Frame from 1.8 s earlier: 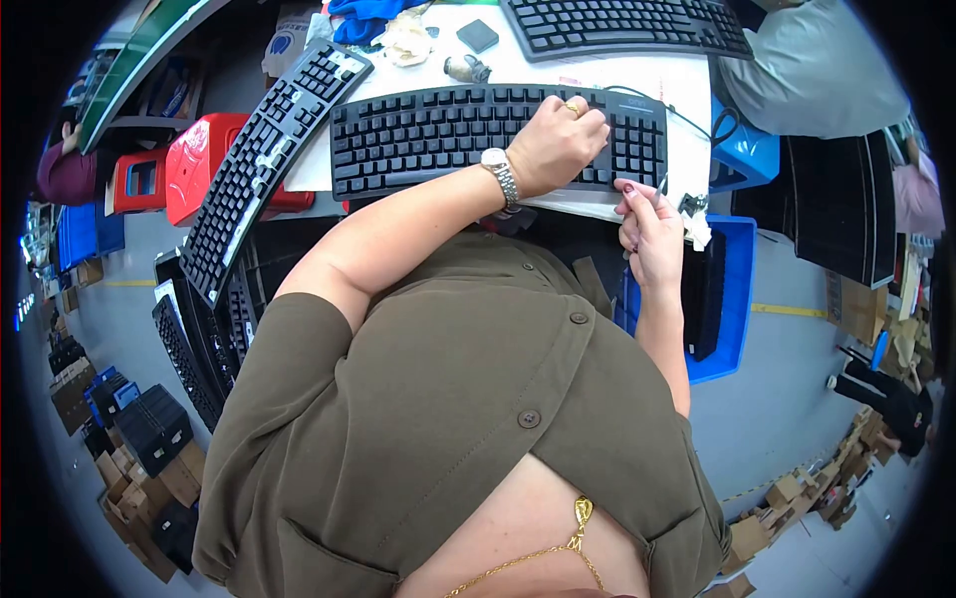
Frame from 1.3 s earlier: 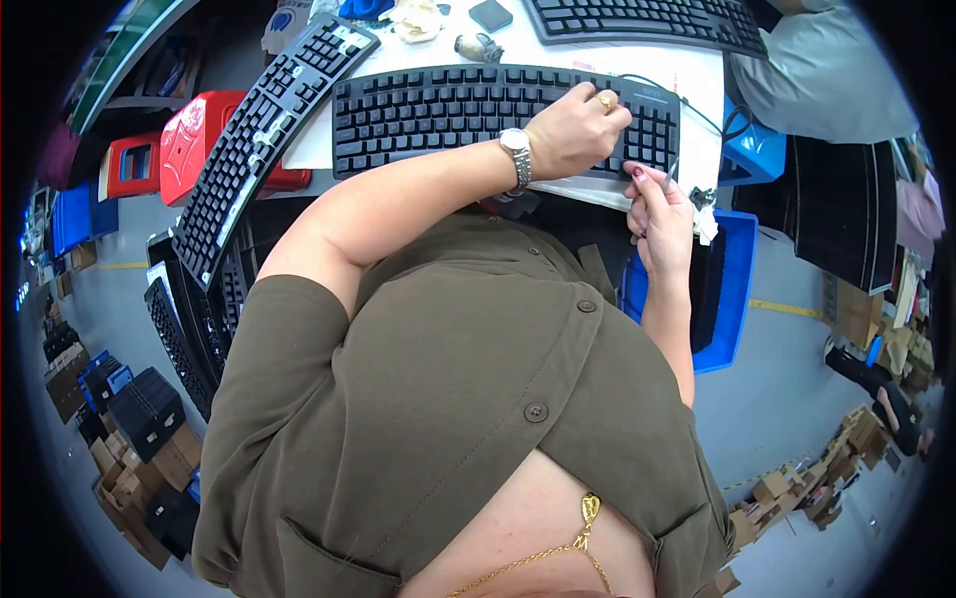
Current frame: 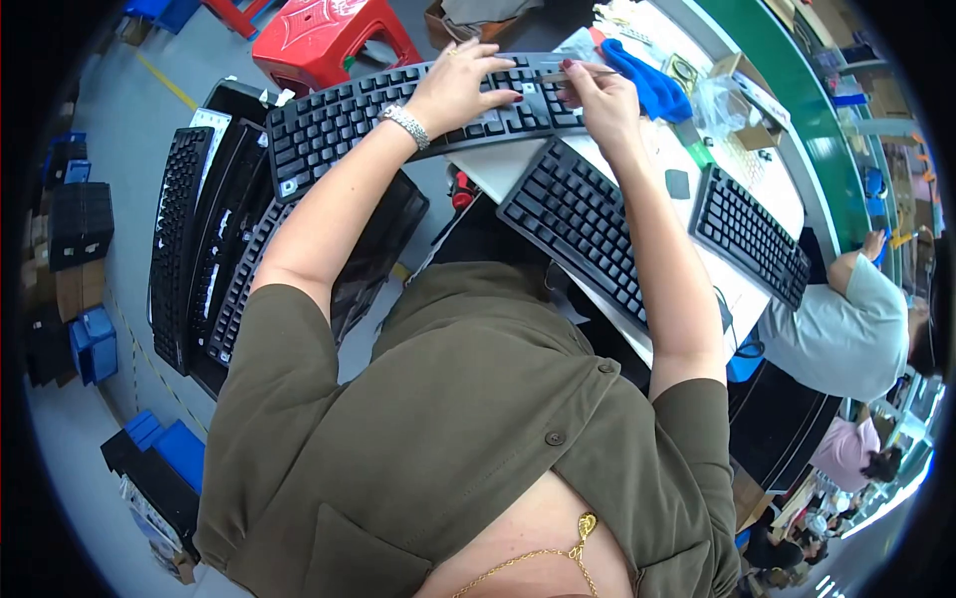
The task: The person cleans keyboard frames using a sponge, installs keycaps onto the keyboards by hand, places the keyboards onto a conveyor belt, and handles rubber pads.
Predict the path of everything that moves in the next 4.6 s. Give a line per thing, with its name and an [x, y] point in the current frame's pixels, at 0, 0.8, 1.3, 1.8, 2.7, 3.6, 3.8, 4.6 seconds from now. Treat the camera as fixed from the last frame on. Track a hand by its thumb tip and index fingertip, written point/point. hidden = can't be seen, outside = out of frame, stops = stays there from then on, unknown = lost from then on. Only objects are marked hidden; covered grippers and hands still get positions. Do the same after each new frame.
black keyboard with missing keycaps: [418, 111] [418, 110] [444, 102] stops
metal tweezers: [565, 75] [555, 84] [760, 254] [724, 411] [722, 400] [722, 379] [720, 381] [713, 401]
left hand: [511, 91]/[505, 61] [520, 88]/[517, 73] [652, 242]/[658, 229] [690, 322]/[695, 317] [687, 324]/[696, 314] [689, 323]/[694, 312] [692, 330]/[694, 321] [683, 347]/[695, 314]
right hand: [572, 68]/[561, 71] [563, 71]/[551, 75] [775, 266]/[763, 254] [731, 411]/[727, 399] [729, 400]/[724, 387] [730, 383]/[724, 371] [728, 384]/[722, 372] [737, 384]/[730, 369]

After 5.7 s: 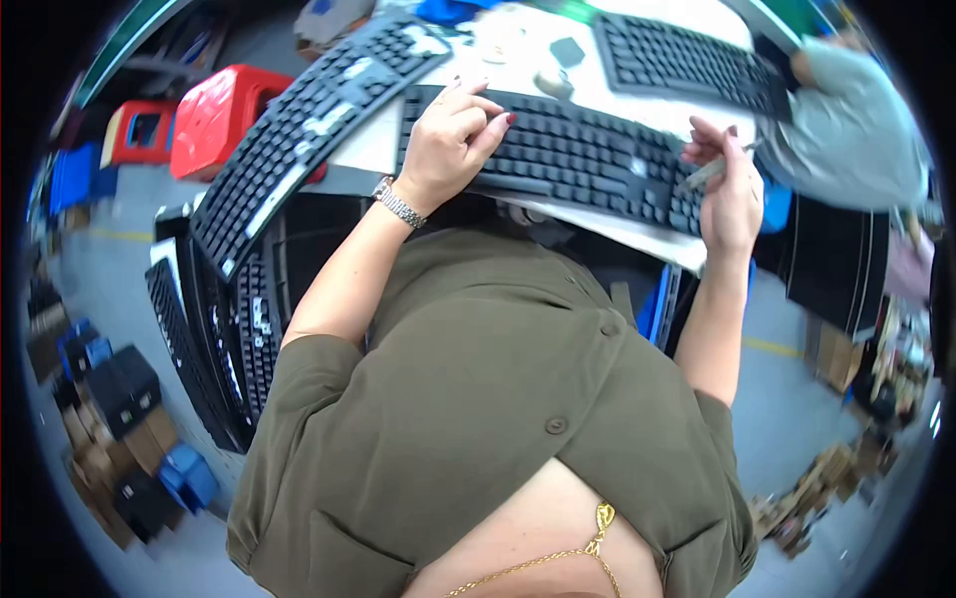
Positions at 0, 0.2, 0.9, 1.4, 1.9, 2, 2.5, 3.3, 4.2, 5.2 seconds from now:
black keyboard with missing keycaps: [302, 127] [302, 127] [288, 143] [287, 143] [306, 124] stops
metal tweezers: [711, 169] [588, 68] [358, 61] [366, 57] [634, 41] [710, 107] [741, 236] hidden hidden [652, 235]
left hand: [500, 147]/[503, 117] [385, 100]/[370, 79] [344, 85]/[325, 67] [338, 83]/[331, 71] [503, 114]/[507, 97] [574, 148]/[581, 136] [646, 174]/[646, 165] [641, 191]/[644, 162] [527, 154]/[529, 113] [469, 155]/[467, 119]
right hand: [721, 137]/[693, 124] [582, 41]/[555, 56] [342, 52]/[349, 56] [361, 41]/[357, 52] [647, 41]/[627, 38] [723, 108]/[705, 99] [750, 230]/[740, 217] [700, 206]/[698, 184] [682, 204]/[684, 206] [649, 213]/[656, 233]

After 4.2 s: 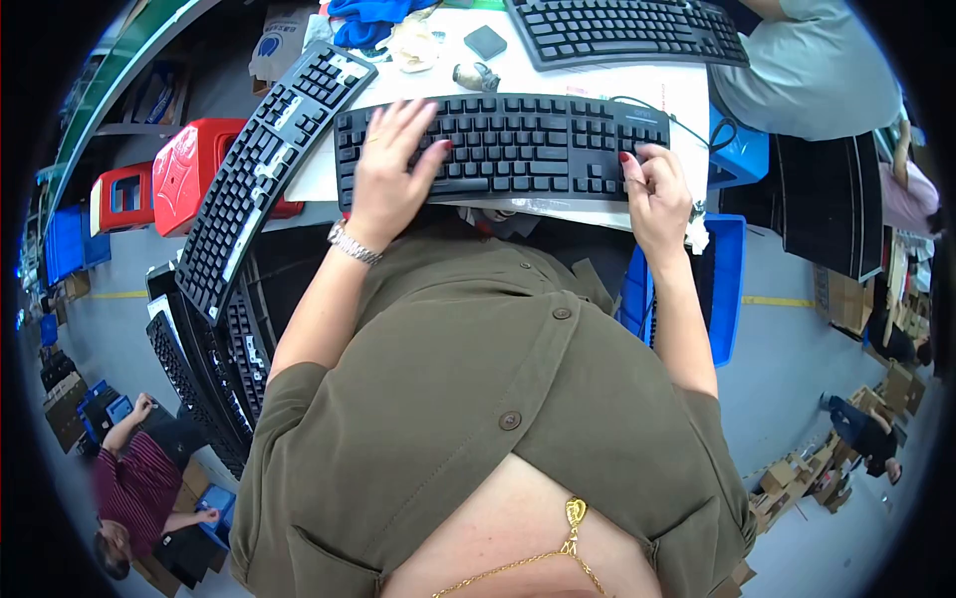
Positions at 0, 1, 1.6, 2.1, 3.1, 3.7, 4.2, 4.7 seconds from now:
black keyboard with missing keycaps: [260, 167] [260, 167] [260, 167] [260, 167] [253, 176] [218, 222] [200, 299] [212, 312]
left hand: [448, 155]/[441, 114] [400, 167]/[390, 134] unknown
right hand: [628, 169]/[631, 171] [592, 186]/[605, 205] [597, 184]/[609, 199] [610, 177]/[607, 162] [610, 151]/[600, 153] [608, 160]/[617, 181] [626, 138]/[630, 166] [696, 163]/[692, 191]

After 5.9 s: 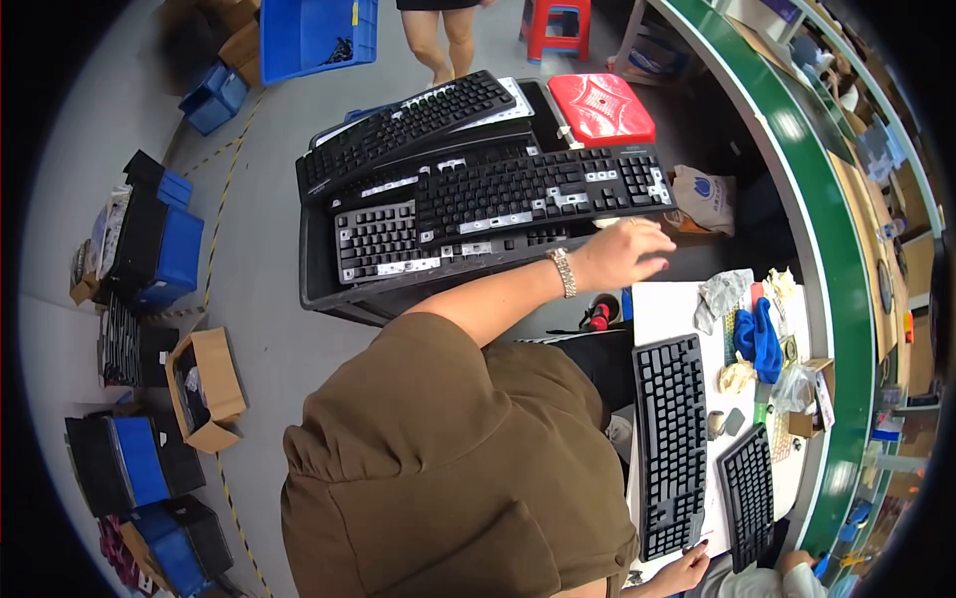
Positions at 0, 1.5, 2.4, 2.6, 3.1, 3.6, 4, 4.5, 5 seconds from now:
black wired keyboard: [672, 446] [665, 456] [669, 447] [671, 448] [678, 459] [678, 454] [686, 448] [845, 407] [859, 386]
left hand: [658, 263]/[667, 248] [691, 357]/[681, 349] [678, 339]/[676, 334] [680, 341]/[679, 330] [705, 376]/[709, 349] [677, 368]/[697, 328] [693, 341]/[690, 331] [861, 329]/[849, 334] [882, 318]/[870, 324]
right hand: [703, 546]/[689, 551] [669, 562]/[660, 560] [677, 587]/[666, 590] [686, 567]/[672, 569] [686, 570]/[674, 575] [668, 575]/[674, 567] [683, 570]/[689, 559] [868, 526]/[872, 536] [745, 559]/[748, 558]

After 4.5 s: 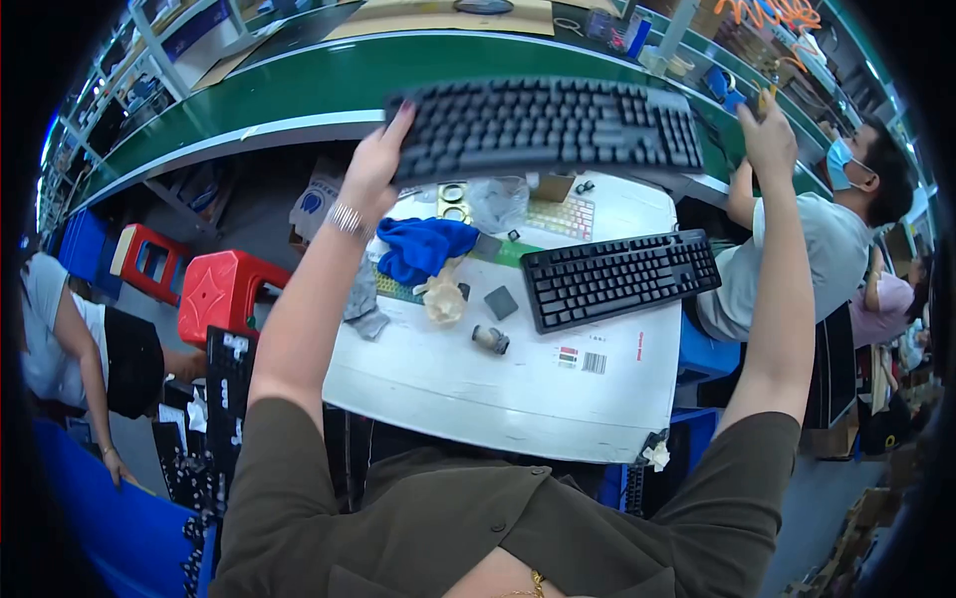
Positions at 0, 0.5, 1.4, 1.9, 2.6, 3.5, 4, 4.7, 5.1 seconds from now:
black wired keyboard: [545, 127] [550, 81] [619, 146] stops
black keyboard with missing keycaps: [227, 419] [227, 419] [227, 419] [227, 419] [227, 419] [256, 401] [266, 398] [265, 420] [255, 411]
black wired keyboard: [624, 278] [624, 278] [639, 275] [633, 302] [528, 386] [516, 375] stops
metal tweezers: hidden hidden [686, 391] [689, 458] [698, 423] [383, 424] [292, 432] [201, 351] hidden
left hand: [407, 116]/[421, 128] [463, 37]/[470, 54] [576, 342]/[601, 264] [597, 379]/[620, 294] [433, 448]/[458, 391] [212, 425]/[198, 414] [208, 360]/[210, 349] [222, 369]/[211, 353] [224, 368]/[210, 354]
right hand: [738, 113]/[757, 104] [688, 324]/[689, 316] [687, 385]/[682, 390] [695, 455]/[689, 454] [685, 426]/[682, 422] [371, 421]/[375, 416] [283, 429]/[296, 424] [196, 350]/[204, 344] [208, 362]/[211, 353]

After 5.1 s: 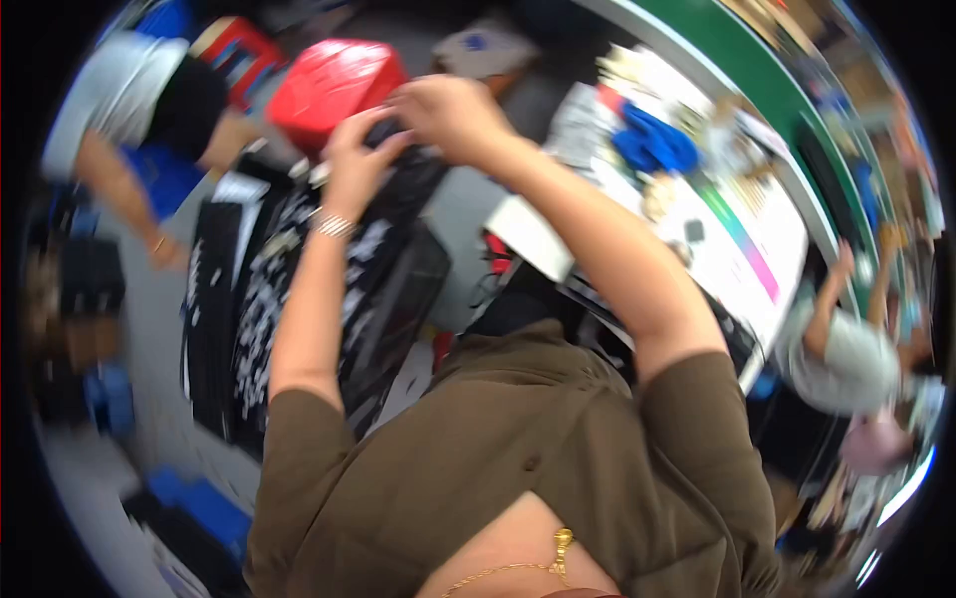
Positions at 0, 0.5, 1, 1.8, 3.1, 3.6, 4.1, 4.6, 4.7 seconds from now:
black keyboard with missing keycaps: [373, 217] [373, 255] [376, 221] [342, 271] [362, 231] stops
metal tweezers: hidden hidden hidden [336, 160] [448, 91] [664, 375] [749, 338] [746, 330] [745, 328]
black keycap: hidden hidden hidden [342, 173] [336, 158] [662, 356] hidden hidden hidden
left hand: [403, 142]/[387, 119] [393, 138]/[385, 123] [370, 130]/[375, 118] [348, 191]/[337, 172] [335, 171]/[336, 154] [653, 354]/[655, 345] [675, 341]/[681, 329] [683, 277]/[691, 269] [691, 268]/[700, 260]
right hand: [404, 120]/[408, 113] [404, 122]/[413, 121] [419, 100]/[428, 107] [334, 157]/[338, 152] [432, 99]/[412, 112] [663, 366]/[665, 349] [743, 340]/[743, 331] stops

